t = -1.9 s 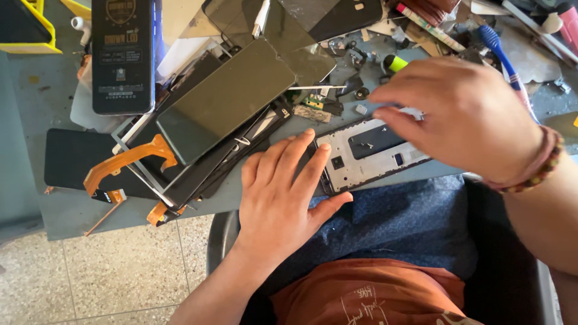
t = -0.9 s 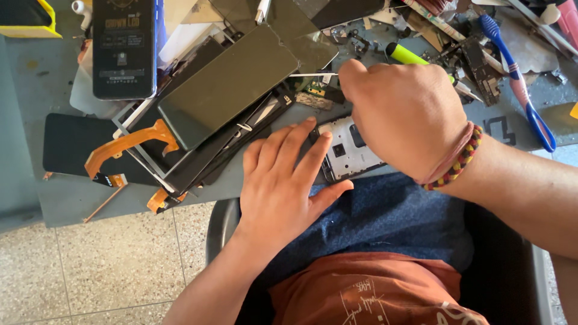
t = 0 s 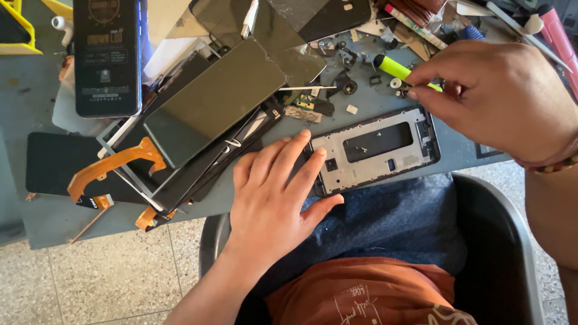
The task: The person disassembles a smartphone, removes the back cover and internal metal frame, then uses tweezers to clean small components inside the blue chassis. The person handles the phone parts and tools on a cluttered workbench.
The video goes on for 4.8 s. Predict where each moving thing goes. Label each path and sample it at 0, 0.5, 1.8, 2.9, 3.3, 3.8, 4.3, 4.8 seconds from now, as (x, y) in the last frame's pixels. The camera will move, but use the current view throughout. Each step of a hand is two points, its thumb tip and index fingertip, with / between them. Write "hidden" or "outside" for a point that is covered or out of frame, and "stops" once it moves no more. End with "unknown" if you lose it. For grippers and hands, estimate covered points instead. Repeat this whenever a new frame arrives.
green screwdriver: (405, 73) (413, 56) (411, 69) stops
right hand: (419, 90)/(417, 77) (414, 87)/(413, 73) (362, 119)/(347, 106) (373, 116)/(362, 100) (379, 154)/(370, 145) (364, 142)/(365, 134) (377, 90)/(376, 78) (443, 120)/(451, 107)

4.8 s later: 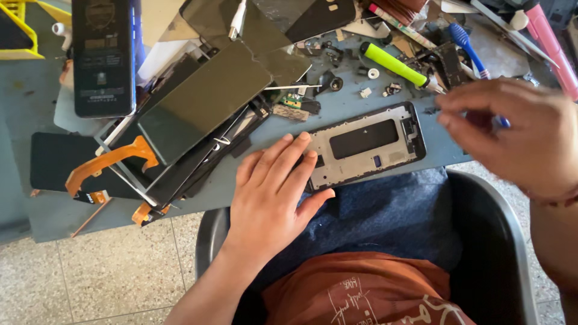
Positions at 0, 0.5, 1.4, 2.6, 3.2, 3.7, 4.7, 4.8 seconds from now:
metal phone midframe: (365, 147) (357, 150) (370, 156) (376, 151) (376, 149) (378, 146) (360, 146) (365, 146)
blue phone back cover: hidden hidden hidden (380, 171) (377, 161) (387, 150) (360, 148) (364, 148)
left hand: (329, 193)/(311, 155) (329, 194)/(313, 156) (332, 207)/(311, 169) (310, 194)/(325, 164) (317, 190)/(321, 156) (325, 188)/(320, 155) (321, 183)/(312, 165) (323, 184)/(313, 162)
right hand: (434, 117)/(442, 104) (365, 187)/(357, 149) (385, 186)/(375, 175) (410, 158)/(435, 167) (355, 177)/(374, 176) (332, 204)/(327, 186) (375, 148)/(411, 139) (392, 140)/(437, 105)

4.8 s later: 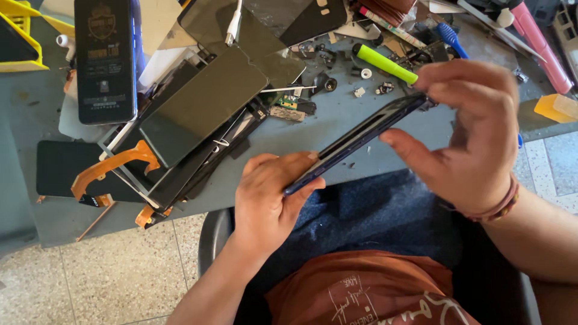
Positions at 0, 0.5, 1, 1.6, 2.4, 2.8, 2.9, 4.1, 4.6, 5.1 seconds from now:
metal phone midframe: (356, 141) (374, 170) hidden hidden hidden (346, 199) (352, 207) (373, 211) (371, 219) (360, 191)
blue phone back cover: (359, 146) (377, 182) (356, 97) (368, 58) (373, 66) (351, 213) (364, 222) (389, 236) (386, 243) (371, 204)
left hand: (322, 183)/(310, 162) (344, 210)/(337, 178) (301, 174)/(269, 124) (296, 171)/(276, 125) (299, 176)/(281, 133) (308, 221)/(337, 174) (340, 257)/(354, 188) (353, 281)/(358, 181) (340, 284)/(351, 179) (338, 248)/(343, 159)
right hand: (386, 137)/(427, 102) (421, 162)/(431, 143) (413, 83)/(410, 61) (440, 47)/(417, 45) (444, 58)/(426, 49) (404, 179)/(399, 167) (397, 188)/(400, 179) (418, 218)/(468, 193) (417, 206)/(448, 183) (393, 187)/(422, 141)

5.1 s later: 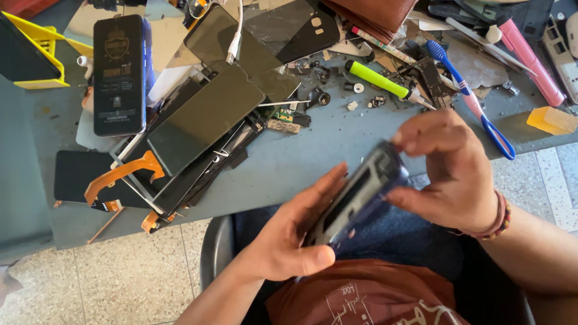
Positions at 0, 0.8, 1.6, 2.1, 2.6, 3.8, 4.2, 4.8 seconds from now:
metal phone midframe: (355, 200) (382, 184) (348, 186) (360, 180) (364, 199) (320, 187) (319, 179) (312, 168)
blue phone back cover: (366, 213) (398, 188) (369, 197) (379, 188) (384, 211) (438, 181) (446, 110) (431, 119)
left hand: (331, 255)/(341, 169) (379, 269)/(334, 148) (374, 267)/(348, 188) (376, 270)/(396, 260) (371, 292)/(395, 276) (340, 266)/(290, 197) (323, 237)/(284, 175) (309, 228)/(285, 162)
right hand: (388, 197)/(415, 152) (380, 221)/(400, 123) (378, 224)/(372, 162) (396, 187)/(429, 177) (395, 185)/(400, 170) (451, 141)/(455, 127) (480, 99)/(499, 86) (460, 98)/(490, 90)

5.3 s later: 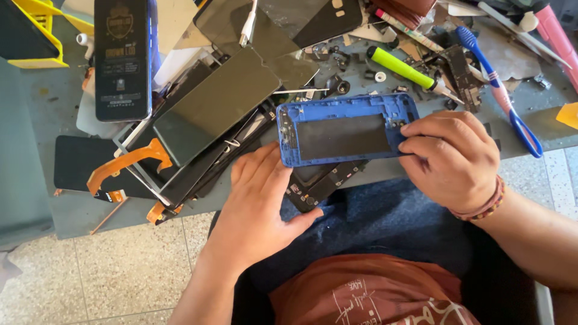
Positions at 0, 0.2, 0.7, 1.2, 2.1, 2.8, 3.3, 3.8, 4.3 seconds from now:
metal phone midframe: (323, 177) (322, 184) (296, 188) stops
blue phone back cover: (348, 129) (352, 134) (356, 142) stops
metal tweezers: (526, 33) (526, 33) (526, 33) (526, 33) (526, 33) (526, 33) (478, 95) (437, 149) (401, 196)
left hand: (316, 214)/(299, 147) (315, 221)/(306, 162) (321, 218)/(290, 160) (328, 207)/(282, 128) (323, 197)/(284, 132) (318, 197)/(282, 135) (320, 196)/(282, 134) (328, 196)/(288, 130) (334, 198)/(289, 128)
right hand: (405, 142)/(409, 143) (409, 150)/(418, 144) (416, 154)/(417, 150) (539, 138)/(535, 131) (532, 81)/(535, 83) (537, 82)/(541, 75) (522, 53)/(533, 42) unknown

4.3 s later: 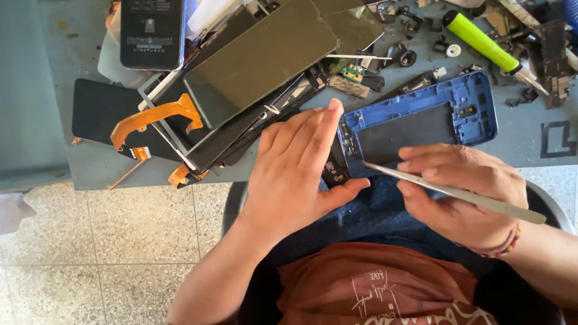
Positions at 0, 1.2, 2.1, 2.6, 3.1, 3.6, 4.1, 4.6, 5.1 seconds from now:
metal tweezers: (454, 192) (453, 164) (411, 210) (448, 185) (454, 150) (411, 209) (404, 204) (415, 198) (406, 200)
left hand: (365, 183)/(333, 101) (367, 182)/(333, 99) (365, 181)/(328, 94) (367, 183)/(328, 95) (370, 188)/(328, 93) (368, 185)/(332, 92) (366, 185)/(328, 91) (367, 186)/(344, 100) (365, 187)/(361, 132)
right hand: (402, 183)/(434, 168) (399, 169)/(428, 151) (379, 190)/(400, 192) (396, 177)/(425, 159) (403, 163)/(422, 154) (380, 187)/(395, 192) (377, 181)/(391, 183) (380, 181)/(394, 175) (380, 181)/(382, 181)

